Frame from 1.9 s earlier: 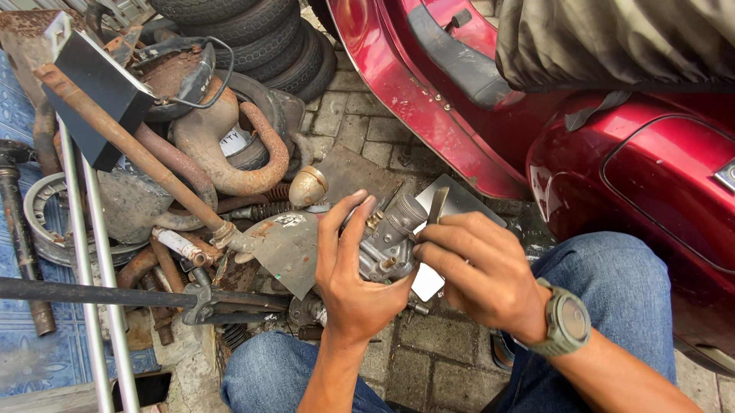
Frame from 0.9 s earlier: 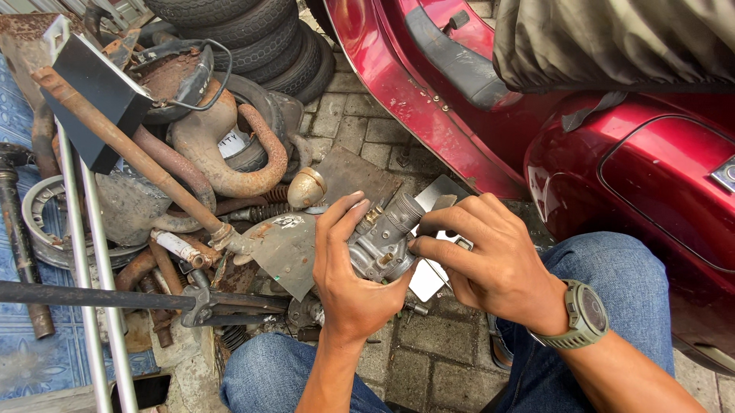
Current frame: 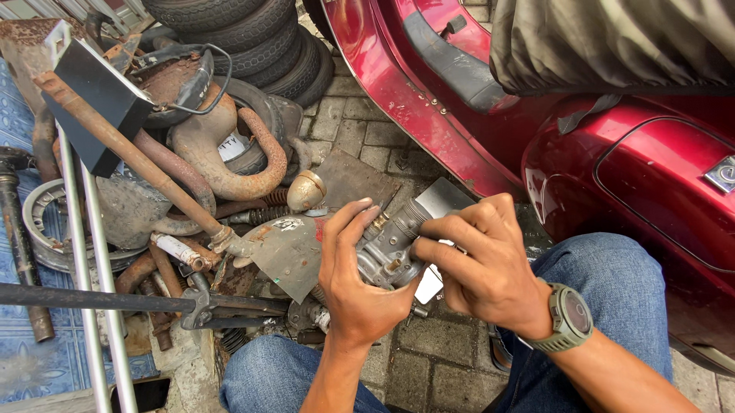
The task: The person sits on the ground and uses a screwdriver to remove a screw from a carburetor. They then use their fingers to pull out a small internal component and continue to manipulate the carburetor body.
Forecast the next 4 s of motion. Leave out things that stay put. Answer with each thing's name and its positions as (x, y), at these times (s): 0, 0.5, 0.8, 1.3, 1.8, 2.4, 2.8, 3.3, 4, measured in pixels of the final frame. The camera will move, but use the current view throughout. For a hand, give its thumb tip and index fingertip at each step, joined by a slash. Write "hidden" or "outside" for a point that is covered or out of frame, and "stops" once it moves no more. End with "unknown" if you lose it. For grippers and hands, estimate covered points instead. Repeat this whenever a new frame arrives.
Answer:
thin dark flat strip tool: (442, 239) (448, 236) (434, 253) (430, 250) (409, 249) (406, 252) hidden hidden (429, 240)
left hand: (422, 253)/(373, 209) (425, 252)/(365, 209) (416, 248)/(363, 203) (420, 252)/(357, 212) (404, 243)/(359, 209) (408, 247)/(364, 211) (403, 251)/(364, 212) (401, 250)/(364, 214) (419, 246)/(361, 215)
right hand: (445, 252)/(416, 245) (453, 232)/(446, 235) (430, 257)/(423, 245) (426, 248)/(428, 241) (435, 261)/(409, 248) (435, 263)/(413, 249) (432, 273)/(411, 253) (433, 273)/(409, 252) (460, 230)/(435, 232)

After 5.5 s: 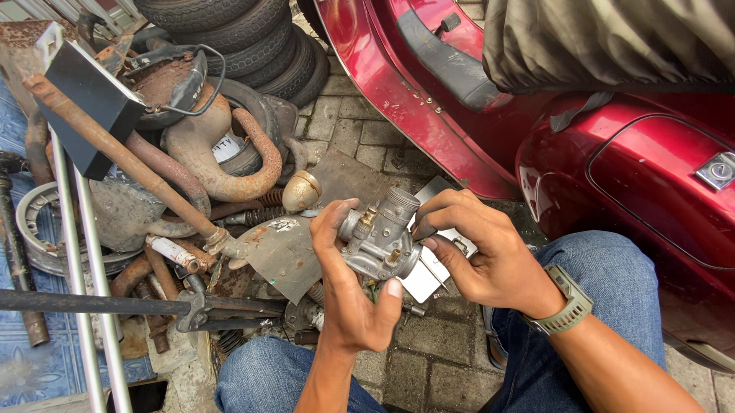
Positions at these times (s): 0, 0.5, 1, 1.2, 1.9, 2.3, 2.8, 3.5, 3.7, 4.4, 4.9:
grey metal carburetor: (381, 236) (390, 235) (368, 231) (362, 231) (367, 235) (364, 235) (360, 233) stops
thin dark flat strip tool: (425, 232) (432, 221) (431, 243) (427, 245) (420, 239) (416, 236) (410, 238) (411, 264) (400, 268) (425, 270) (427, 272)
left hand: (393, 283)/(345, 208) (394, 250)/(373, 207) (367, 236)/(345, 225) (362, 234)/(337, 227) (374, 239)/(340, 236) (370, 239)/(337, 239) (364, 236)/(334, 237) (343, 231)/(350, 210) (345, 234)/(349, 202) (353, 247)/(332, 233) (353, 248)/(334, 233)
right hand: (428, 236)/(420, 235) (428, 228)/(424, 223) (411, 240)/(417, 238) (405, 241)/(415, 239) (407, 242)/(423, 253) (407, 239)/(416, 249) (402, 239)/(414, 248) (396, 261)/(394, 257) (397, 268)/(395, 262) (403, 268)/(407, 255) (404, 267)/(409, 256)

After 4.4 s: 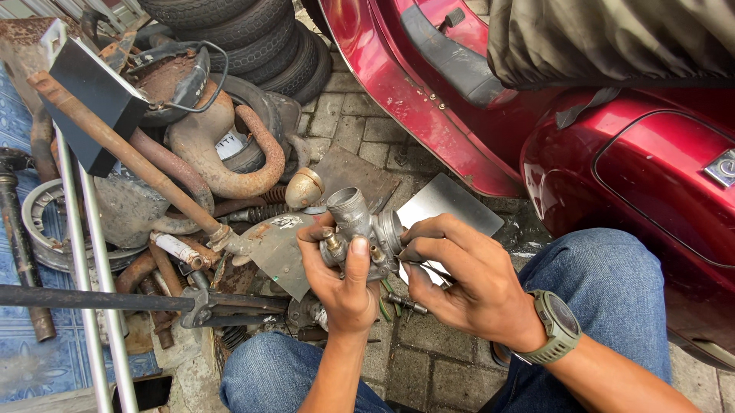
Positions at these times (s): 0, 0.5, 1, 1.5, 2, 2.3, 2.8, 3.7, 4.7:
thin dark flat strip tool: (430, 268) (432, 270) (434, 270) (431, 268) (446, 265) (424, 263) (407, 265) (417, 272) (421, 267)
left hand: (357, 245)/(336, 230) (357, 246)/(338, 231) (357, 244)/(339, 232) (356, 242)/(337, 224) (350, 238)/(343, 208) (351, 239)/(342, 204) (349, 241)/(339, 207) (350, 243)/(317, 232) (352, 237)/(326, 228)
right hand: (408, 266)/(412, 253) (409, 265)/(414, 254) (409, 266)/(411, 254) (409, 265)/(409, 251) (424, 262)/(430, 255) (419, 270)/(415, 260) (419, 268)/(413, 259) (394, 270)/(399, 259) (402, 260)/(411, 255)

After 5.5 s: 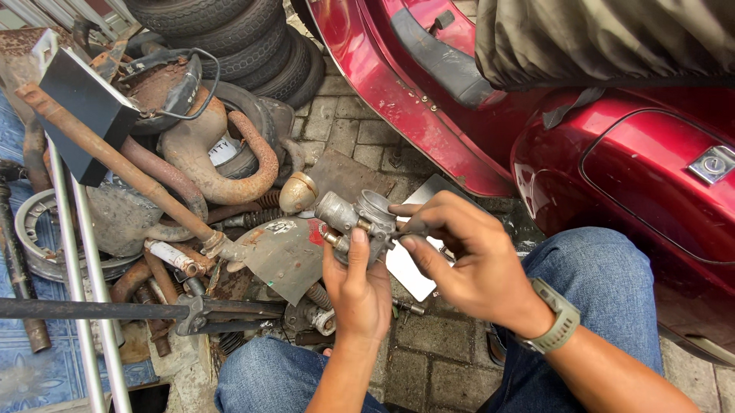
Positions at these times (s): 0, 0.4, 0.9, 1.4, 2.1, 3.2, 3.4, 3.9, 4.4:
thin dark flat strip tool: (415, 229) (427, 239) (410, 240) (432, 246) (418, 248) (426, 237) (425, 251) (429, 234) (426, 249)
left hand: (357, 233)/(350, 208) (362, 243)/(334, 210) (361, 244)/(325, 217) (355, 242)/(324, 218) (355, 242)/(322, 223) (355, 239)/(326, 221) (353, 239)/(323, 219) (348, 241)/(316, 222) (353, 240)/(324, 221)
right hand: (407, 240)/(411, 235) (416, 243)/(412, 235) (403, 253)/(406, 240) (413, 249)/(413, 240) (409, 255)/(409, 246) (419, 226)/(429, 223) (406, 243)/(419, 239) (414, 230)/(421, 218) (403, 241)/(419, 236)

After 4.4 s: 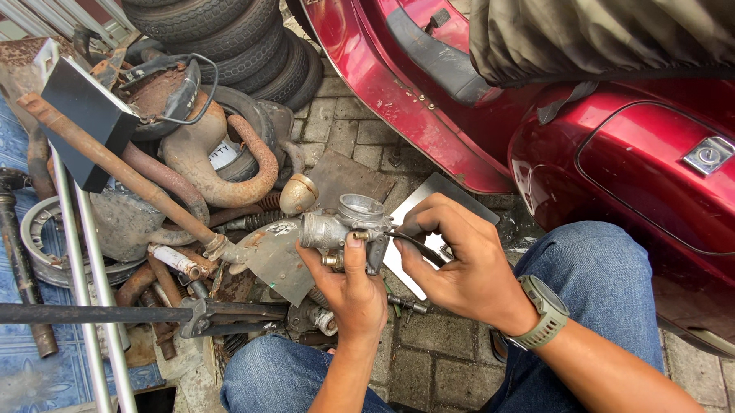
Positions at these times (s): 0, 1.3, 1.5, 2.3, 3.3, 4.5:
thin dark flat strip tool: (420, 247) (420, 260) (419, 263) (420, 252) (400, 237) (400, 236)
left hand: (350, 239)/(322, 222) (343, 244)/(316, 228) (347, 243)/(316, 226) (352, 242)/(325, 227) (360, 237)/(320, 231) (366, 239)/(324, 235)
right hand: (397, 239)/(413, 234) (405, 253)/(420, 260) (400, 255)/(416, 262) (405, 250)/(422, 255) (397, 250)/(424, 256) (394, 246)/(416, 262)

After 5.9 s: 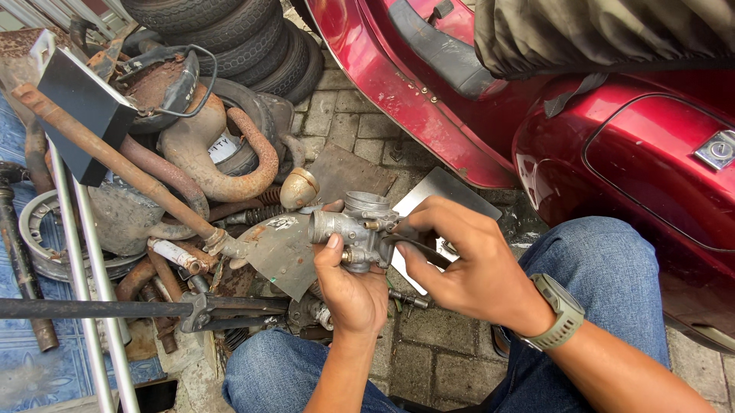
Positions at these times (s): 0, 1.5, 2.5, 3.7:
grey metal carburetor: (358, 232) (373, 225) (382, 229) (360, 254)
thin dark flat strip tool: (424, 249) (414, 243) (426, 215) (389, 256)
left hand: (335, 239)/(337, 208) (359, 218)/(369, 194) (398, 232)/(378, 217) (344, 238)/(355, 221)
right hand: (400, 246)/(403, 233) (405, 258)/(400, 239) (421, 222)/(415, 214) (384, 256)/(375, 247)

